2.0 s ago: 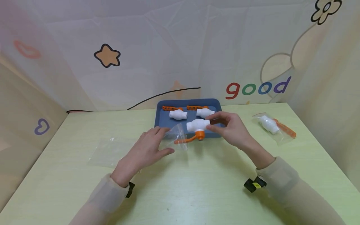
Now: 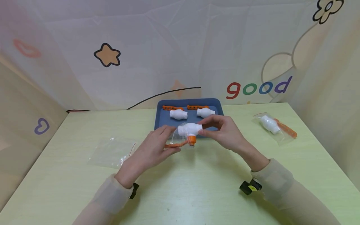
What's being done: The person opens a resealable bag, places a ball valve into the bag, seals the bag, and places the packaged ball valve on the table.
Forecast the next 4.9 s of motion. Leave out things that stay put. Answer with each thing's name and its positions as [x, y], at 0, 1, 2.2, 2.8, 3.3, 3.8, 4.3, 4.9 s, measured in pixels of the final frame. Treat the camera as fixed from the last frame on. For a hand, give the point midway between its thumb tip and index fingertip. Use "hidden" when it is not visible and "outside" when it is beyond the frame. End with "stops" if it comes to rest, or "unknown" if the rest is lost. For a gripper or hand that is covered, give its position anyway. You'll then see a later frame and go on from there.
white ball valve with orange handle: [190, 133] [186, 136] [184, 137] [180, 134] [180, 136] [185, 141] stops
clear resealable bag: [177, 139] [180, 139] [185, 138] [182, 135] [181, 139] [185, 143] [187, 145] [187, 145]
left hand: [181, 137] [185, 138] [189, 138] [185, 133] [187, 133] [182, 128] [179, 126] [179, 126]
right hand: [200, 127] [196, 130] [195, 132] [193, 138] [194, 132] [196, 129] [198, 129] [201, 129]

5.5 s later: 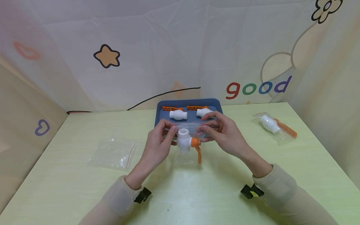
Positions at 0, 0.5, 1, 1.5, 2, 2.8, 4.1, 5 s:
white ball valve with orange handle: [187, 142] [188, 142] [188, 143] [190, 143] [190, 143] [190, 147] stops
left hand: [179, 128] [178, 128] [179, 129] [182, 129] [185, 132] [186, 134] [189, 135] [191, 137]
right hand: [203, 125] [202, 126] [201, 130] [200, 130] [201, 130] [197, 134] stops

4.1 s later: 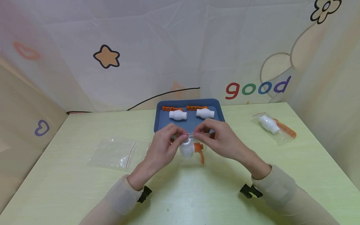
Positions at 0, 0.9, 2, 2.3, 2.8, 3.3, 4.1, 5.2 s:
white ball valve with orange handle: [190, 148] [191, 148] [194, 151] [194, 150] [194, 145] [194, 139] [202, 143] [222, 140]
clear resealable bag: [190, 149] [191, 149] [194, 152] [194, 152] [196, 147] [194, 134] [199, 138] [219, 136]
right hand: [196, 135] [197, 136] [197, 137] [198, 136] [205, 127] [198, 138] [202, 141] [221, 139]

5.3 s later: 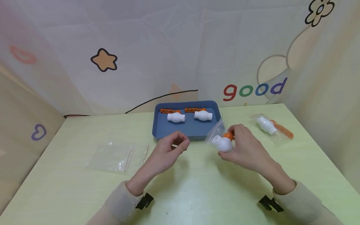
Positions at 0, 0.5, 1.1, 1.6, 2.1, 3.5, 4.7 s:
white ball valve with orange handle: [224, 142] [239, 140] [250, 136] [250, 133] [251, 129] [256, 129] [256, 129]
clear resealable bag: [220, 137] [236, 136] [247, 133] [248, 131] [249, 128] [256, 130] [256, 130]
left hand: [191, 141] [186, 147] [182, 152] [180, 151] [179, 152] [171, 148] [160, 148]
right hand: [223, 141] [238, 142] [246, 139] [248, 136] [249, 130] [235, 136] [226, 145]

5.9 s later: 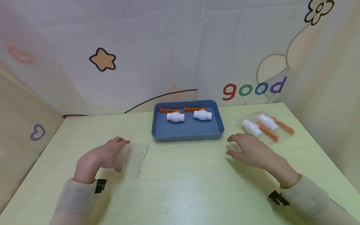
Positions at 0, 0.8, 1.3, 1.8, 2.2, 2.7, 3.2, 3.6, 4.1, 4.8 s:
clear resealable bag: [114, 157] [119, 157] [125, 155] [131, 153] [136, 152] [141, 152] [146, 152] [153, 152] [162, 154] [172, 157]
left hand: [130, 152] [132, 154] [137, 150] [143, 146] [148, 145] [152, 146] [158, 147] [165, 148] [172, 150] [182, 154]
right hand: [226, 146] [225, 146] [224, 146] [224, 146] [221, 146] [219, 146] [216, 146] [212, 147] [207, 150] [196, 155]

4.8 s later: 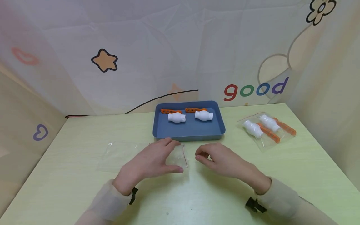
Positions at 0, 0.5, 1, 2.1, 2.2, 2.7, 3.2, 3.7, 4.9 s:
clear resealable bag: [173, 157] [179, 160] [182, 159] [185, 155] stops
right hand: [197, 155] [193, 157] [195, 155] [199, 146] [199, 146] [196, 147] [193, 151] stops

